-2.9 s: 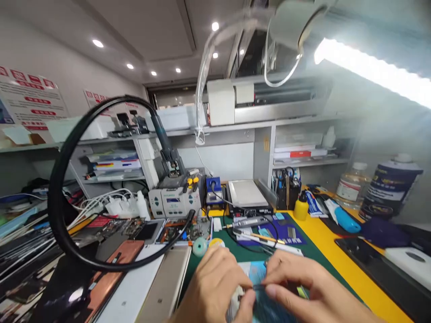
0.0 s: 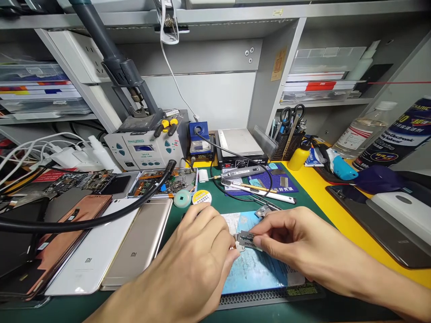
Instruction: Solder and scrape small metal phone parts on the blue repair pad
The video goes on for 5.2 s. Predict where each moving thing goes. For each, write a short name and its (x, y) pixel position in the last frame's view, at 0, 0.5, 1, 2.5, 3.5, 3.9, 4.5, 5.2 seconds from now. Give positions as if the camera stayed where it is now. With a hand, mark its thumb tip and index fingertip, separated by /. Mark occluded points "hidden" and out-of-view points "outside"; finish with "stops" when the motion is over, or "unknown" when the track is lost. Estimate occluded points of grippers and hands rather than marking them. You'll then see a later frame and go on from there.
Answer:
right hand: (255, 238)/(252, 254) (257, 243)/(253, 256) (253, 239)/(251, 256) (251, 239)/(248, 250) (249, 237)/(249, 252) (252, 240)/(251, 253) (255, 241)/(253, 253) (250, 233)/(251, 243)

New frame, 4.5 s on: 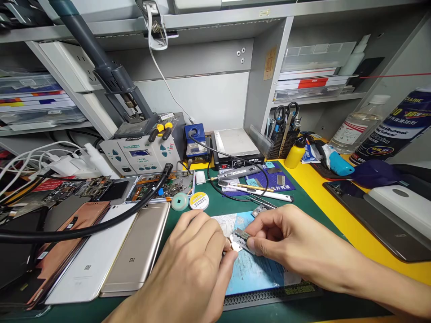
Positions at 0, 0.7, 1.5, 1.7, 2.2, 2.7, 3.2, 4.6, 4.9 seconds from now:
left hand: (227, 249)/(229, 259) (229, 249)/(231, 258) (225, 247)/(227, 255) (234, 257)/(232, 255) (230, 255)/(233, 254) (233, 251)/(231, 250) (228, 242)/(231, 248) (230, 241)/(234, 250) (230, 241)/(234, 251)
right hand: (250, 242)/(250, 253) (245, 234)/(247, 244) (244, 235)/(244, 247) (246, 237)/(245, 247) (247, 240)/(241, 246) (246, 224)/(240, 226) (248, 228)/(241, 227) (246, 230)/(236, 221) (245, 230)/(237, 226)

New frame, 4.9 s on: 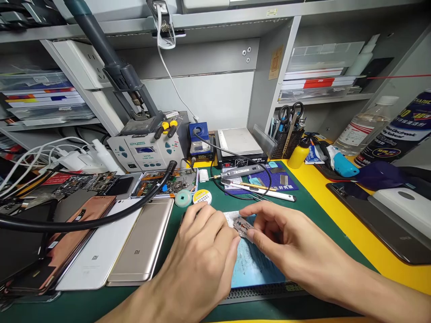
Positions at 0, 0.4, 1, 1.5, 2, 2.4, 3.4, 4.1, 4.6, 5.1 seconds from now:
steel razor blade: (244, 228) (249, 208) (253, 206) (245, 224) (245, 225) (248, 227) (248, 227) (248, 227) (250, 225) (257, 208)
left hand: (233, 237)/(237, 247) (235, 235)/(238, 242) (236, 247)/(245, 251) (234, 254)/(244, 244) (238, 256)/(240, 254) (236, 255)/(240, 253) (237, 255)/(240, 252) (236, 257)/(241, 254) (237, 255)/(244, 246) (235, 257)/(246, 245)
right hand: (248, 227)/(239, 223) (250, 207)/(247, 204) (254, 206)/(252, 205) (251, 224)/(240, 217) (251, 227)/(238, 221) (254, 228)/(242, 223) (253, 227)/(241, 226) (253, 226)/(242, 230) (253, 223)/(245, 221) (260, 212)/(255, 208)

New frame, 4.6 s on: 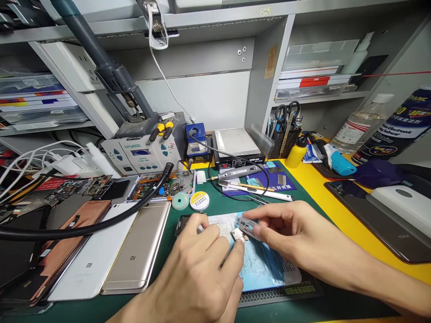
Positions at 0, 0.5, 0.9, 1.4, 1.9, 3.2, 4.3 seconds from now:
steel razor blade: (248, 228) (254, 210) (258, 216) (258, 214) hidden hidden hidden
left hand: (234, 259)/(242, 249) (232, 262)/(243, 248) (229, 258)/(241, 253) (226, 265)/(232, 264) (226, 268)/(238, 253) (224, 270)/(240, 250) (226, 271)/(242, 251)
right hand: (250, 225)/(242, 223) (257, 214)/(252, 210) (263, 230)/(266, 238) (263, 242)/(247, 240) (264, 240)/(245, 240) (263, 241)/(241, 237) (268, 236)/(246, 234)

